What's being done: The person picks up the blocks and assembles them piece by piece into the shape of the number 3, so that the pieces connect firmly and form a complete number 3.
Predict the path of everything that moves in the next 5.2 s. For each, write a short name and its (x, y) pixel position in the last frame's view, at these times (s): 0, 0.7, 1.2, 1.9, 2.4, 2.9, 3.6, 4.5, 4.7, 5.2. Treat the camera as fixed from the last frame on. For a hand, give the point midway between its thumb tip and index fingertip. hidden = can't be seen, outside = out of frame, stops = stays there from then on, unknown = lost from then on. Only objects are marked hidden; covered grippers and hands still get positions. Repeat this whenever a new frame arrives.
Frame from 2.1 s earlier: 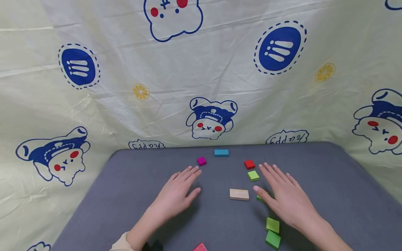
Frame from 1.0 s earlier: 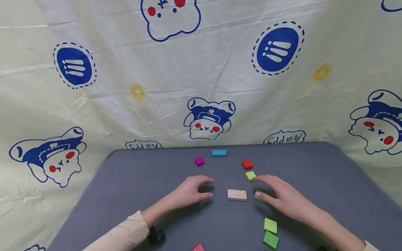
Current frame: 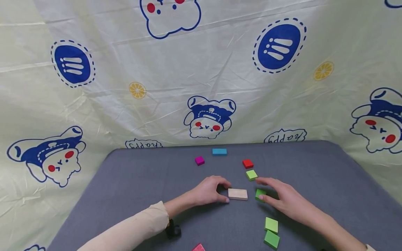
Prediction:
plain wooden rectangular block: (237, 194) (235, 193) (223, 189) (209, 190) stops
green square block: (260, 195) (260, 195) (260, 195) (260, 195) (260, 195) (260, 194) (254, 192) (233, 189) (229, 190) (223, 191)
left hand: (237, 192) (236, 193) (225, 189) (212, 190) stops
right hand: (262, 187) (264, 188) (264, 188) (266, 187) (265, 192) (266, 194) (260, 191) (240, 189) (237, 189) (230, 190)

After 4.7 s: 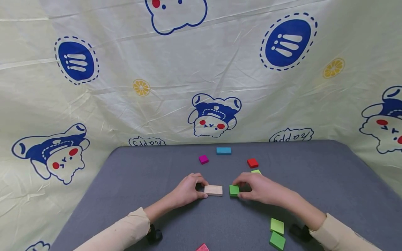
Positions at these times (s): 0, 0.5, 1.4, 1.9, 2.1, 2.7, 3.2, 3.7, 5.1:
lime green square block: (256, 172) (256, 172) (256, 172) (256, 172) (256, 172) (256, 172) (257, 175) (258, 176) (241, 178)
right hand: (241, 189) (235, 190) (234, 190) (243, 185) (250, 183) (264, 175) (264, 173) (263, 175) (249, 177)

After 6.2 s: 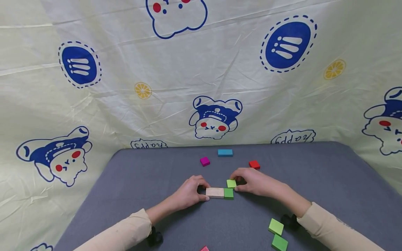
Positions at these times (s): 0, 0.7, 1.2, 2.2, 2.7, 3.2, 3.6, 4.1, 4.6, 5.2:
right hand: (239, 184) (239, 182) (237, 183) (242, 182) (252, 196) (265, 213) (274, 221) (277, 226) (280, 226) (277, 224)

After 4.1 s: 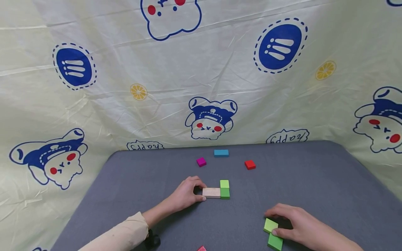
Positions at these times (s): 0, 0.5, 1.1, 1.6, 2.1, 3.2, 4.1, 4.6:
lime green square block: (271, 226) (270, 225) (267, 222) (251, 214) (237, 209) (229, 206) (227, 203) (226, 202)
right hand: (272, 223) (275, 224) (272, 222) (257, 213) (243, 208) (237, 205) stops

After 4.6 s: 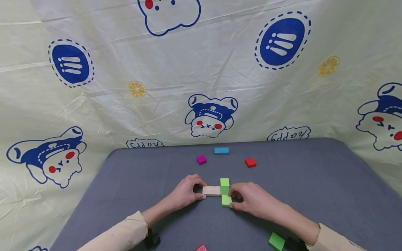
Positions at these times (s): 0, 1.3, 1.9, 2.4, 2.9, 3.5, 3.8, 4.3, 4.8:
green square block: (276, 241) (276, 241) (276, 241) (276, 241) (277, 241) (274, 240) (265, 235) (248, 229) (235, 222)
right hand: (235, 201) (247, 203) (266, 223) (281, 236) (282, 242) (280, 242) (272, 238) (255, 231) (241, 224)

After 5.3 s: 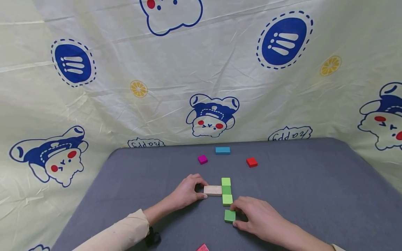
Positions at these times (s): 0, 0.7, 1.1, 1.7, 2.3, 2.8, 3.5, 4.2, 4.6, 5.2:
left hand: (215, 190) (215, 190) (215, 190) (215, 190) (215, 190) (215, 190) (215, 191) (216, 190) (216, 189) (228, 224)
right hand: (238, 217) (236, 214) (235, 213) (235, 213) (237, 197) (233, 192) stops

